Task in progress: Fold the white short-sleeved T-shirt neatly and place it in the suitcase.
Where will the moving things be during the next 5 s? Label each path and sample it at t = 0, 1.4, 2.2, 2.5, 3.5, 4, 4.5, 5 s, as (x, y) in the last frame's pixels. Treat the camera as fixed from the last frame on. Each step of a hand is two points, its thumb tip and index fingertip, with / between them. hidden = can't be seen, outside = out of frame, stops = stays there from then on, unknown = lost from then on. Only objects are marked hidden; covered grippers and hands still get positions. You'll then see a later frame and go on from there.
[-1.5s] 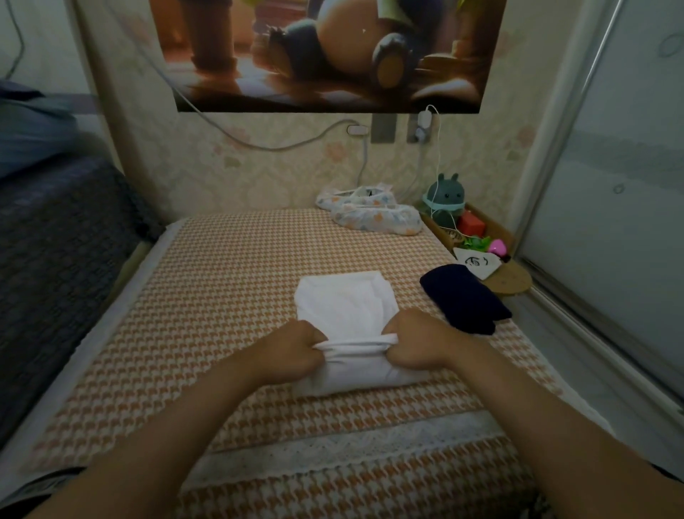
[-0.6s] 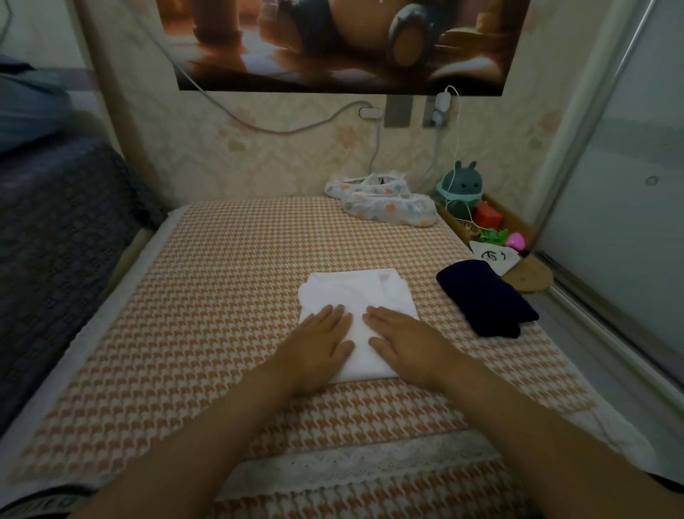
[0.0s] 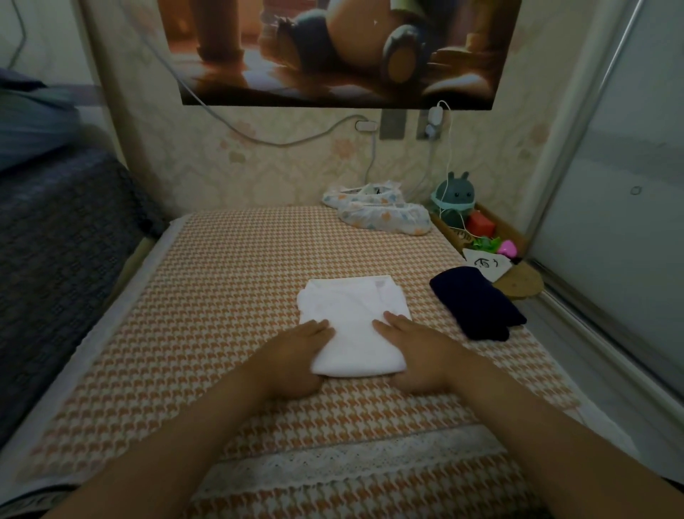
white T-shirt: (354, 325) (344, 324) (324, 359) (329, 352) outside outside outside outside
left hand: (325, 377)/(329, 327) (346, 352)/(322, 306) (318, 304)/(284, 301) (318, 299)/(312, 295) outside outside outside outside
right hand: (390, 379)/(378, 318) (358, 310)/(358, 291) (319, 334)/(327, 303) (323, 320)/(351, 279) outside outside outside outside

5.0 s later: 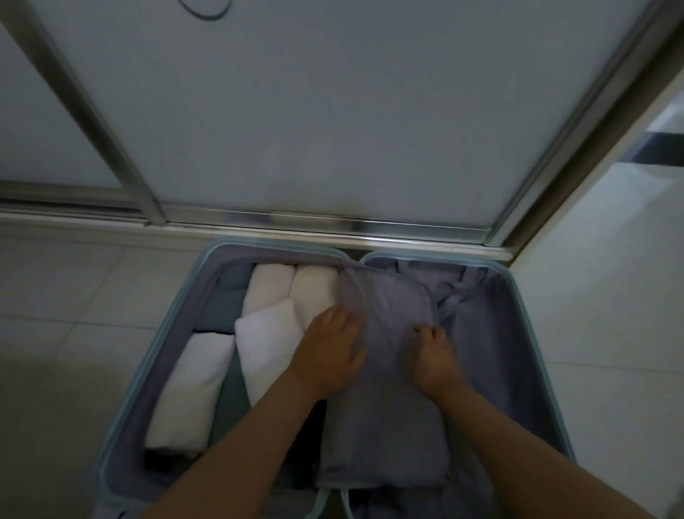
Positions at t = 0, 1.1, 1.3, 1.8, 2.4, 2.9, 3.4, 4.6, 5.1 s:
white T-shirt: (271, 349) (284, 366) (267, 364) (113, 369) (218, 326) (398, 321) (389, 335) (387, 320) (390, 308)
gray mesh suitcase divider: (385, 375) (353, 360) (312, 363) (263, 368) (253, 368) stops
left hand: (363, 351)/(361, 326) (276, 342)/(266, 320) (278, 347)/(247, 340) (111, 339)/(82, 329) (206, 296)/(192, 273) (369, 310)/(361, 280) (371, 332)/(362, 289) (369, 331)/(359, 290) (149, 309)/(155, 279)
right hand: (413, 353)/(418, 332) (349, 328)/(353, 333) (305, 321)/(313, 327) (183, 338)/(196, 337) (233, 295)/(232, 293) (399, 307)/(404, 292) (378, 353)/(384, 318) (364, 315)/(376, 281) (180, 301)/(175, 295)

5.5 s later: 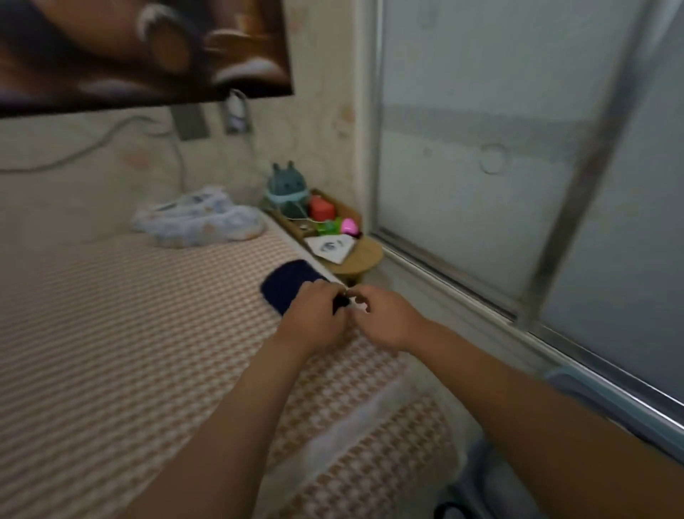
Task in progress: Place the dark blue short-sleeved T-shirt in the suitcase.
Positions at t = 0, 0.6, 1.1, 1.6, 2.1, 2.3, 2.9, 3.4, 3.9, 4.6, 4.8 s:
dark blue T-shirt: (296, 287) (289, 308) (348, 300) (617, 354) outside outside outside outside outside outside outside
left hand: (343, 305)/(350, 301) (289, 284)/(276, 296) (337, 274)/(317, 247) (627, 319)/(598, 306) outside outside outside outside outside outside outside
right hand: (349, 307)/(346, 299) (311, 317)/(296, 298) (344, 283)/(350, 255) (597, 348)/(605, 294) outside outside outside outside outside outside outside

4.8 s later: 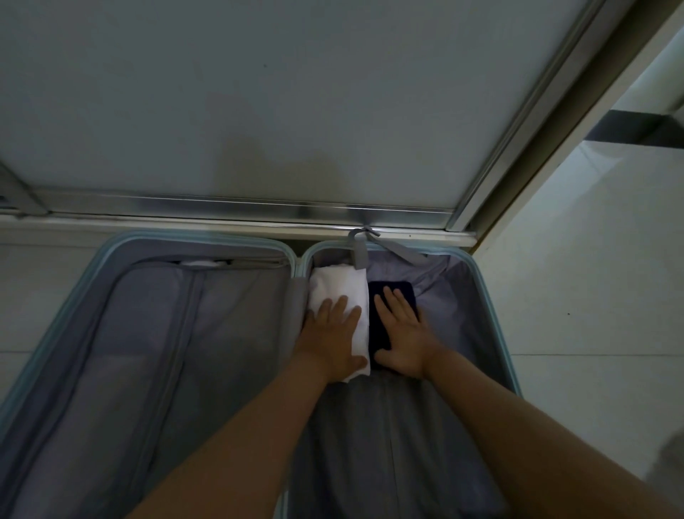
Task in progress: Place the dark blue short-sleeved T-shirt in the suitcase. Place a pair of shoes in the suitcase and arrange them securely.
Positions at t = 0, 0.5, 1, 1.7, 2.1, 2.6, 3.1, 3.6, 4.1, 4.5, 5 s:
left hand: (367, 358)/(357, 301) (229, 303)/(231, 280) unknown
right hand: (371, 353)/(379, 293) (253, 286)/(262, 270) unknown

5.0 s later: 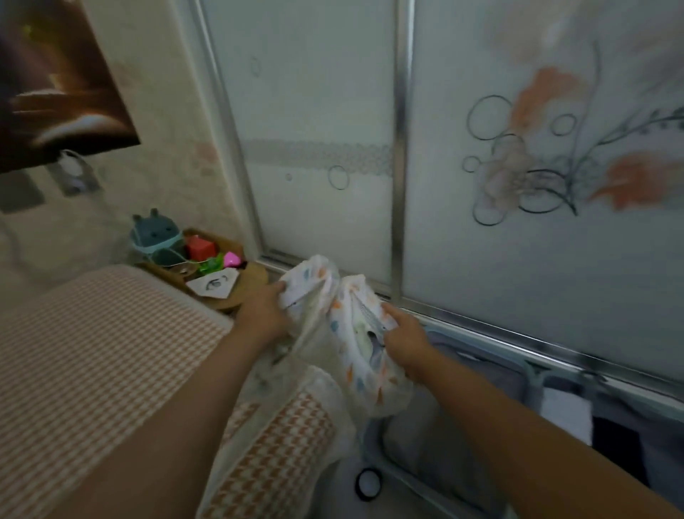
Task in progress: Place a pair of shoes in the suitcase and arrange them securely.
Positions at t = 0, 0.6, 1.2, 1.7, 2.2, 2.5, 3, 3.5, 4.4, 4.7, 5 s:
shoe in patterned cover: (296, 319) (466, 420) (454, 434) (454, 434) (454, 434) (454, 434) (454, 434) (454, 434) (454, 434) (457, 441) (456, 440)
shoe in patterned cover: (368, 345) (528, 442) (513, 441) (540, 449) (571, 480) outside outside outside stops
left hand: (299, 312)/(284, 285) (459, 408)/(457, 388) (504, 451)/(515, 443) (537, 469)/(555, 422) (540, 491)/(539, 439) outside/(605, 485) outside/(600, 511) outside (565, 482)/(567, 475) (465, 432)/(448, 410) (450, 421)/(450, 434)
right hand: (383, 333)/(373, 307) (534, 432)/(540, 417) (499, 466)/(525, 422) (572, 494)/(562, 428) outside/(591, 455) outside outside outside (574, 488)/(568, 480) (490, 434)/(492, 431) (448, 429)/(469, 422)

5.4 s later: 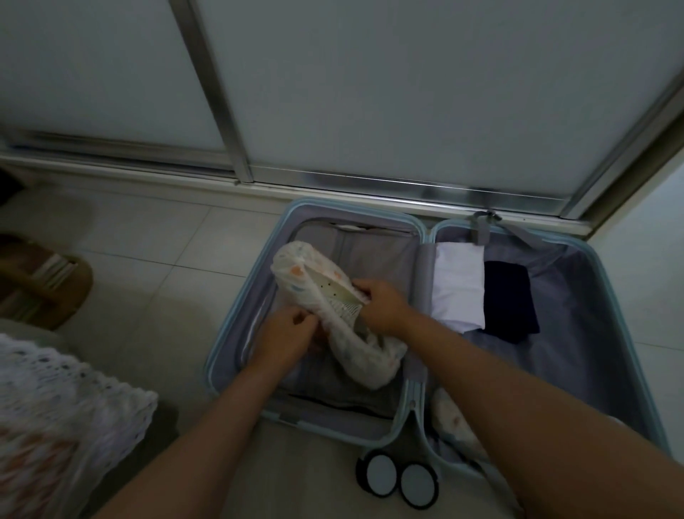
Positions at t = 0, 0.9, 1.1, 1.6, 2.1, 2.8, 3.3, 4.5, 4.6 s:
shoe in patterned cover: (337, 312) (352, 328) (369, 328) (486, 328) (514, 362) (508, 363) (512, 364) (529, 367) (529, 367)
gray suitcase strap: (503, 485) (503, 485) (503, 485) (503, 485) (503, 485) (503, 485) (503, 485) (506, 447) (521, 445)
left hand: (316, 314)/(320, 326) (340, 353)/(328, 287) (355, 361)/(349, 301) (480, 349)/(465, 294) (498, 382)/(488, 329) (469, 353)/(472, 316) (475, 336)/(470, 312) (496, 428)/(504, 434) (505, 429)/(513, 417)
right hand: (346, 308)/(343, 287) (398, 342)/(367, 288) (397, 355)/(379, 293) (521, 362)/(509, 302) (530, 387)/(527, 334) (498, 372)/(496, 331) (490, 368)/(484, 327) (497, 410)/(500, 437) (504, 416)/(500, 434)

